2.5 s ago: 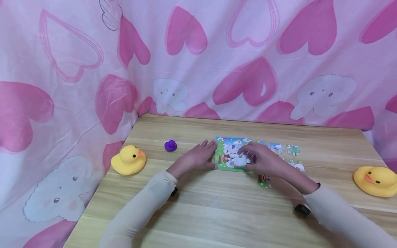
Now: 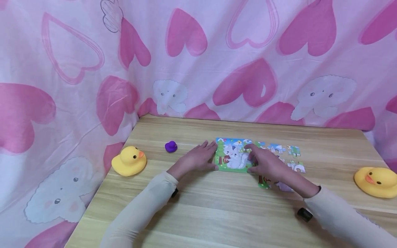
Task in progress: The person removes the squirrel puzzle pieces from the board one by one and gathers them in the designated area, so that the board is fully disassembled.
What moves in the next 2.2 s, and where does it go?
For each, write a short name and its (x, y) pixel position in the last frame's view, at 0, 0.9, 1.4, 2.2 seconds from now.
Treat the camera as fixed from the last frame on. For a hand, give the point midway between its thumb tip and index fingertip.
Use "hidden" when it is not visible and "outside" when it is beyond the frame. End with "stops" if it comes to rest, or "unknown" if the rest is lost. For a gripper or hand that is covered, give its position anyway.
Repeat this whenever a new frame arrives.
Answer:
green and white corner puzzle piece: (247, 166) (247, 163) (268, 158) (303, 184)
right hand: (247, 161) (246, 165) (272, 159) (305, 185)

